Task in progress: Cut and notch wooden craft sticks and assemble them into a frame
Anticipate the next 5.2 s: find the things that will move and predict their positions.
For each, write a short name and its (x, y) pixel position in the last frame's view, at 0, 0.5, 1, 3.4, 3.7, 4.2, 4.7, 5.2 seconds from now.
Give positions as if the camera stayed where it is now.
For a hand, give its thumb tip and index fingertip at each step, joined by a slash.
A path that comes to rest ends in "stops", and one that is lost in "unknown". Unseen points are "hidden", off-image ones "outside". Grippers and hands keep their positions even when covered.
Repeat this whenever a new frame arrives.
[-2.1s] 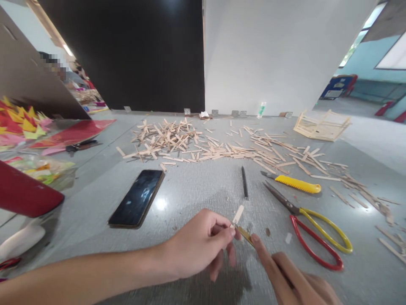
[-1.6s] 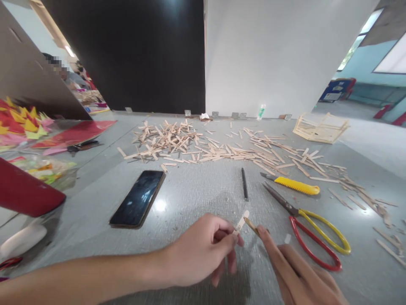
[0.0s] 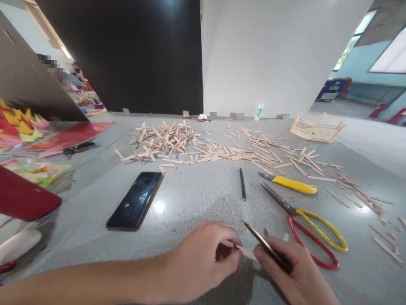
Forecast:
slim gold craft knife: (265, 244) (265, 237) (265, 239) hidden (248, 235) (242, 237) stops
notched wooden craft stick: (242, 250) (254, 252) (248, 249) (243, 213) (235, 217) (232, 223) (232, 223) (232, 219)
left hand: (239, 255)/(237, 269) (236, 248)/(249, 250) (235, 244)/(240, 253) (229, 230)/(221, 256) (221, 228)/(219, 244) (220, 231)/(217, 245) (221, 230)/(217, 244) (222, 228)/(219, 244)

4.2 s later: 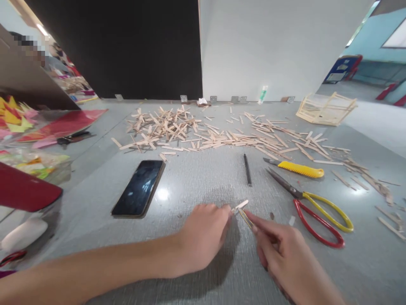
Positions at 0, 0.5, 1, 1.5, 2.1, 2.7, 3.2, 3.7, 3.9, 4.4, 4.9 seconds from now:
slim gold craft knife: (249, 221) (246, 224) (246, 222) (247, 221) (264, 218) (270, 213) (271, 219) (266, 225) (270, 222) (273, 215) (279, 214)
notched wooden craft stick: (238, 208) (238, 208) (238, 204) (239, 204) (243, 201) (251, 223) (250, 226) (251, 229) (252, 228) (256, 225) (259, 223)
left hand: (227, 216)/(223, 229) (227, 215)/(223, 228) (228, 213)/(225, 228) (231, 212)/(227, 231) (239, 208)/(236, 228) (243, 228)/(248, 230) (242, 226)/(242, 234) (213, 242)/(234, 239) (206, 243)/(235, 229) (239, 227)/(246, 228) (242, 215)/(242, 228)
right hand: (250, 226)/(240, 216) (249, 226)/(238, 217) (250, 223)/(239, 213) (255, 235)/(238, 212) (265, 225)/(254, 201) (260, 216)/(271, 240) (259, 221)/(269, 244) (258, 229)/(272, 252) (259, 223)/(272, 247) (264, 220)/(275, 244) (266, 222)/(277, 247)

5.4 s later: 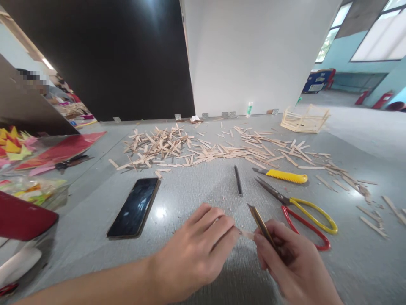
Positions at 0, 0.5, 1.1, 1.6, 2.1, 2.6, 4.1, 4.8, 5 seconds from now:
slim gold craft knife: (263, 228) (265, 230) (269, 235) (269, 220) (260, 211) (257, 219) (255, 223) stops
notched wooden craft stick: (245, 234) (246, 236) (242, 238) (239, 229) (240, 205) (236, 216) stops
plain wooden craft stick: hidden hidden hidden hidden hidden hidden hidden (210, 184) (225, 185)
left hand: (232, 238)/(236, 239) (232, 236)/(236, 233) (236, 236)/(234, 241) (237, 232)/(237, 237) (216, 200)/(206, 219) (175, 163)/(171, 161) unknown
right hand: (253, 232)/(266, 261) (255, 235)/(265, 263) (259, 239)/(262, 260) (256, 223)/(264, 249) (253, 217)/(266, 241) (250, 221)/(252, 229) (251, 223)/(250, 229) stops

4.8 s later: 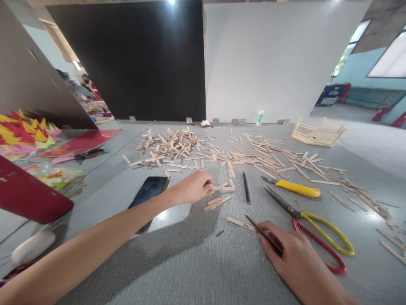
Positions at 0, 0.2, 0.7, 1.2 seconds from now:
plain wooden craft stick: (218, 188) (234, 190) (217, 168) hidden
left hand: (217, 190)/(210, 195) (222, 190)/(217, 200) (207, 177)/(205, 184) (212, 207)/(209, 198)

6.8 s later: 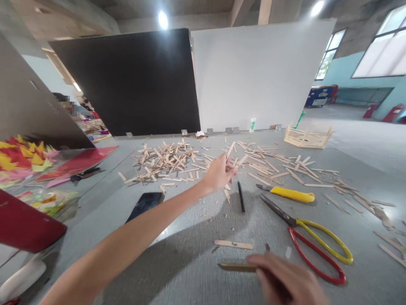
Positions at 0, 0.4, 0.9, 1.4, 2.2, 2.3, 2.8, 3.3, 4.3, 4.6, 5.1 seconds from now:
notched wooden craft stick: (240, 163) (240, 239) (229, 223) (230, 215) (231, 238) (226, 237) stops
notched wooden craft stick: (230, 152) (225, 228) (217, 224) (216, 219) (208, 211) (205, 209) (229, 229) (229, 232) (235, 236) (219, 221) (234, 234)
left hand: (239, 170)/(237, 168) (231, 249)/(223, 252) (213, 233)/(213, 256) (211, 227)/(211, 248) (209, 224)/(215, 224) (210, 222)/(215, 221) (228, 249)/(236, 244) (230, 257)/(235, 221) (231, 256)/(235, 269) (220, 232)/(232, 243) (218, 236)/(229, 231)

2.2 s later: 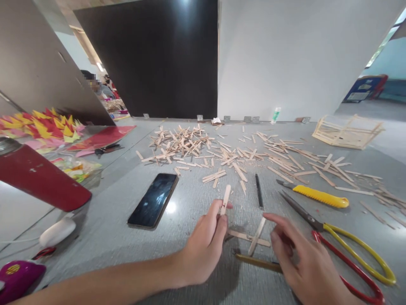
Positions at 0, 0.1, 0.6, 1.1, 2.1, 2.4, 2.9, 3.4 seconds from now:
notched wooden craft stick: (225, 201) (222, 199) (248, 223) (249, 226) (255, 232) (237, 213) (254, 229) (252, 228)
left hand: (226, 215)/(232, 215) (228, 213)/(232, 212) (245, 243)/(254, 240) (247, 252)/(255, 216) (249, 252)/(252, 266) (238, 224)/(249, 238) (236, 229)/(248, 225) (233, 230)/(246, 225)
right hand: (275, 232)/(267, 218) (279, 231)/(270, 223) (257, 241)/(249, 232) (259, 244)/(251, 239) (266, 246)/(257, 247) (278, 253)/(274, 268) (273, 247)/(263, 224) (273, 243)/(263, 218)

